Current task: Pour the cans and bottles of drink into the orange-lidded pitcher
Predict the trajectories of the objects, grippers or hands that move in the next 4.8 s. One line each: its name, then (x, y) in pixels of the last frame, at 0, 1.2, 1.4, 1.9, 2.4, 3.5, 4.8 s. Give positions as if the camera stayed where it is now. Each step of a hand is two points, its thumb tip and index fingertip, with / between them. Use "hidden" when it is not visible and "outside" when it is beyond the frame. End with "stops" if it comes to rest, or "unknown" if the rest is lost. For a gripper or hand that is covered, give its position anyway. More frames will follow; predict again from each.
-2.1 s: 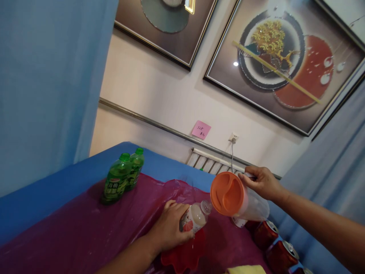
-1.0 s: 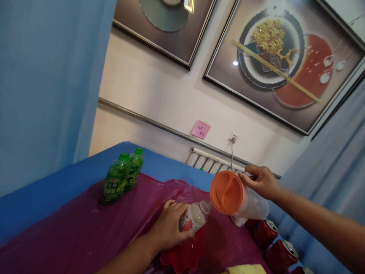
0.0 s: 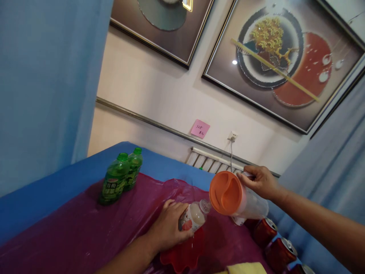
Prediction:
clear pitcher with orange lid: (238, 197) (238, 198) (239, 197) (238, 198) (236, 199) (219, 193) (222, 192)
clear bottle with pink fruit label: (193, 217) (193, 217) (193, 218) (193, 217) (193, 217) (188, 209) (188, 213)
left hand: (190, 236)/(192, 214) (191, 235)/(192, 215) (190, 235)/(192, 215) (190, 236)/(192, 215) (190, 236)/(192, 214) (185, 218)/(184, 198) (187, 220)/(186, 199)
right hand: (237, 175)/(253, 182) (236, 175)/(253, 182) (237, 175)/(253, 182) (237, 176)/(253, 182) (236, 177)/(252, 183) (240, 188)/(236, 199) (200, 264)/(201, 263)

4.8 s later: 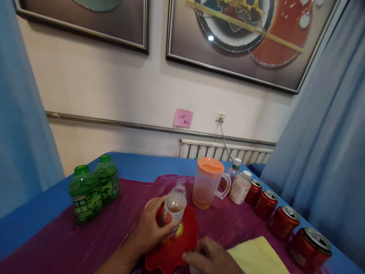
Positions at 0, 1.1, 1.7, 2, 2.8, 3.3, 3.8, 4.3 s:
clear bottle with pink fruit label: (173, 212) (176, 220) (177, 222) (178, 221) (176, 220) (176, 220) (179, 216) (198, 216)
white bottle cap: hidden (190, 201) (191, 204) (190, 204) (188, 203) (188, 203) (186, 200) (207, 196)
left hand: (173, 220)/(170, 198) (175, 239)/(179, 212) (175, 237)/(180, 217) (177, 241)/(180, 213) (176, 238)/(179, 210) (176, 238)/(179, 209) (177, 230)/(179, 202) (174, 225)/(173, 198)
right hand: (190, 263)/(193, 261) (189, 210)/(190, 195) (185, 212)/(190, 198) (194, 210)/(191, 189) (195, 208)/(192, 191) (190, 210)/(188, 198) (176, 221)/(185, 191) (190, 221)/(198, 198)

